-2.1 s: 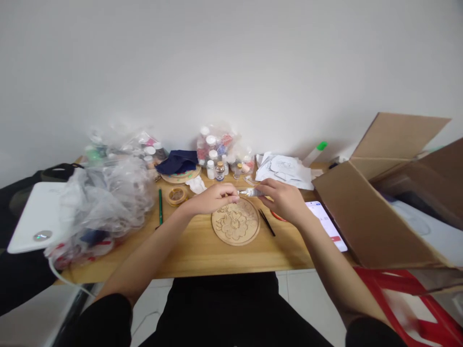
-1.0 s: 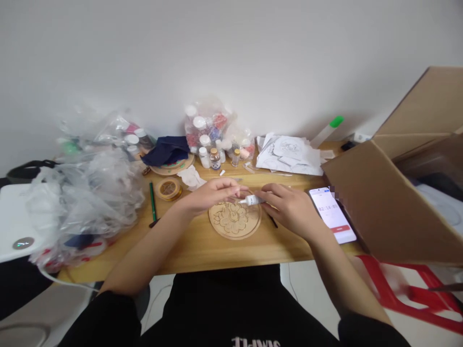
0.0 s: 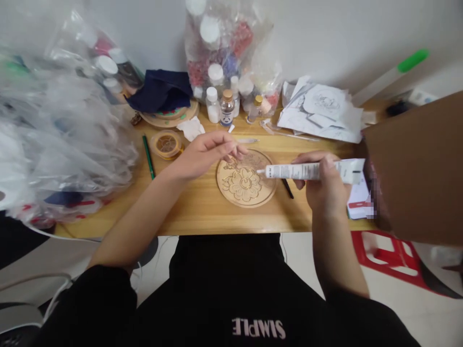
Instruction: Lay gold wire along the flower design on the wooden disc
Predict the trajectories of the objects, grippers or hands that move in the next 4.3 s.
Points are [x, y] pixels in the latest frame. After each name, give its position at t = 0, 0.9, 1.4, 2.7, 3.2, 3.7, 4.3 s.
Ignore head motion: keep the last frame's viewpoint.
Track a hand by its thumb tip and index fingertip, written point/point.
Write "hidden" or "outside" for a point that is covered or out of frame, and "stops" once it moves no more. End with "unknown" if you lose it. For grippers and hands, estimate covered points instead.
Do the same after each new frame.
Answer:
white glue tube: [311, 172] [273, 181] [270, 183] [267, 183] [270, 185] [273, 185] [269, 183]
left hand: [247, 146]/[237, 157] [230, 149]/[228, 159] stops
right hand: [322, 155]/[296, 167] [278, 169]/[268, 178] [272, 172]/[261, 180] [271, 171]/[261, 179] [275, 173]/[264, 180] [279, 175]/[266, 180] [274, 172]/[263, 179]

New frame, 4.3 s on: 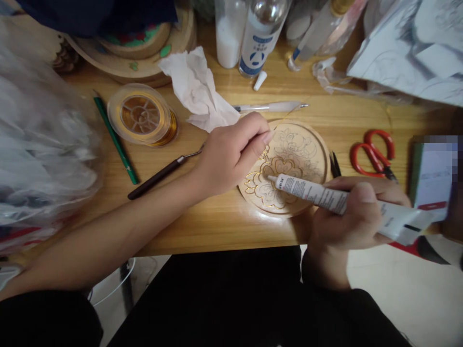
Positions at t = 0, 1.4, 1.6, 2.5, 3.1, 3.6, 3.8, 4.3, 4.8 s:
white glue tube: [345, 202] [350, 202] [350, 202] [364, 196] [392, 177] [444, 172] [440, 176] outside outside
small white glue cap: [260, 80] [260, 80] [260, 80] [260, 80] [260, 80] [260, 80] [258, 79] [302, 89] hidden
left hand: [271, 133]/[263, 149] [270, 134]/[262, 149] [269, 134]/[263, 149] [269, 136]/[262, 151] [267, 138]/[259, 153] [253, 125]/[242, 133] [261, 89]/[245, 98] [315, 94]/[300, 96] unknown
right hand: [364, 185]/[327, 190] [370, 186]/[333, 191] [368, 185]/[336, 190] [389, 182]/[354, 187] [459, 153]/[403, 169] outside/[437, 182] outside/[443, 181] outside unknown

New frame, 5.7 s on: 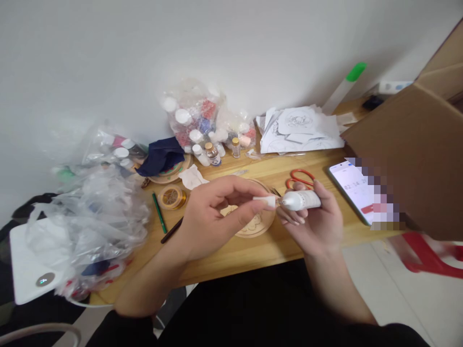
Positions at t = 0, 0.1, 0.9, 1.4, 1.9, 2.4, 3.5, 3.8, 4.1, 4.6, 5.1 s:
white glue tube: [301, 200] [301, 200] [299, 200] [304, 194] [275, 180] [233, 161] [235, 164] stops
small white glue cap: [266, 201] [266, 201] [265, 199] [258, 193] hidden hidden [208, 176] stops
strand of gold wire: hidden hidden hidden hidden hidden hidden [267, 210] [266, 229] [267, 230] [249, 241] [266, 225]
left hand: [266, 203]/[271, 199] [265, 202]/[269, 199] [267, 202]/[270, 199] [258, 196]/[264, 193] [249, 188]/[256, 179] [217, 169]/[218, 168] [205, 201]/[207, 203] [235, 243]/[231, 252] [236, 244]/[233, 254] [242, 242]/[237, 251] [213, 220]/[222, 208]
right hand: [312, 179]/[301, 194] [313, 180]/[301, 193] [311, 179]/[300, 193] [323, 172]/[312, 186] [276, 171]/[263, 180] [251, 142]/[244, 145] [288, 210]/[282, 210] [280, 230]/[275, 226] [280, 231]/[273, 225] [253, 243]/[248, 240] [269, 231]/[265, 227]

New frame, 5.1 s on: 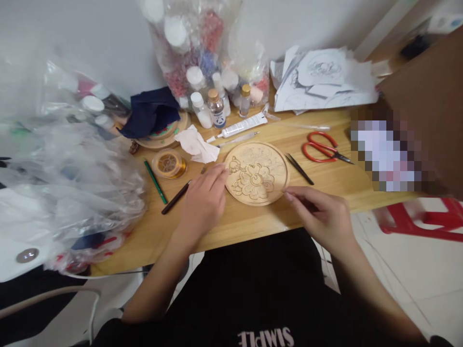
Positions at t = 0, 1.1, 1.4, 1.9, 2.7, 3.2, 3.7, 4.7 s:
wooden disc with flower design: [256, 173] [255, 192] [256, 201] stops
strand of gold wire: [282, 192] hidden hidden [355, 190] [336, 183] [331, 176] [331, 173] [332, 179]
left hand: [222, 187]/[231, 174] [232, 194]/[229, 171] [236, 226]/[232, 202] [234, 191]/[237, 181] [250, 198]/[254, 186] [249, 198]/[254, 186] [248, 198]/[254, 188] [252, 212]/[259, 191]
right hand: [288, 197]/[283, 194] [296, 197]/[284, 193] [289, 187]/[278, 189] [283, 177]/[281, 176] [275, 183]/[274, 185] stops

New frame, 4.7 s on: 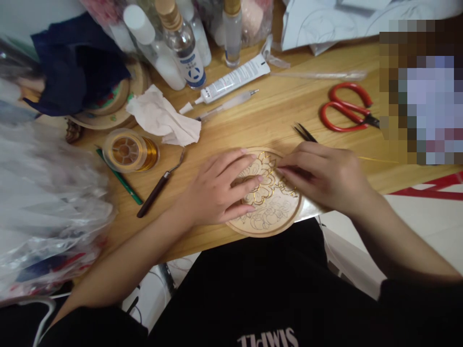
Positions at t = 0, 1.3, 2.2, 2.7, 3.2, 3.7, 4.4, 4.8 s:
strand of gold wire: [373, 161] [284, 170] [364, 220] [365, 231] [363, 231] [369, 209] [359, 128] [356, 129]
left hand: [252, 207]/[260, 180] [255, 204]/[259, 180] [255, 204]/[259, 180] [255, 205]/[260, 180] [253, 205]/[260, 180] [257, 205]/[255, 171] [240, 187]/[249, 174] [240, 184]/[249, 173]
right hand: [281, 170]/[278, 167] [268, 168]/[282, 171] [282, 182]/[278, 177] [281, 184]/[276, 176] [283, 183]/[275, 173] [289, 179]/[282, 172] [274, 170]/[261, 162] [270, 170]/[259, 164]

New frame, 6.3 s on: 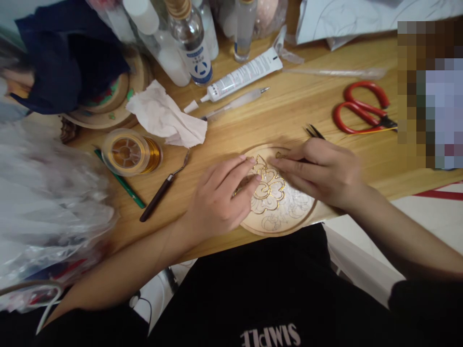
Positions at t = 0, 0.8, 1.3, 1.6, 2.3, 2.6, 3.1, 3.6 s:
strand of gold wire: [378, 130] [380, 129] outside stops
black tweezers: [315, 132] [315, 132] [315, 132] [315, 132] [397, 75] outside [372, 169] [342, 191]
left hand: [247, 190]/[259, 179] [254, 199]/[264, 181] [258, 200]/[265, 182] stops
right hand: [278, 171]/[273, 168] [280, 171]/[273, 165] [359, 124]/[352, 115] [335, 126]/[339, 135] [415, 50]/[395, 72] [458, 96]/outside [430, 184]/[341, 147] [308, 189]/[301, 186]

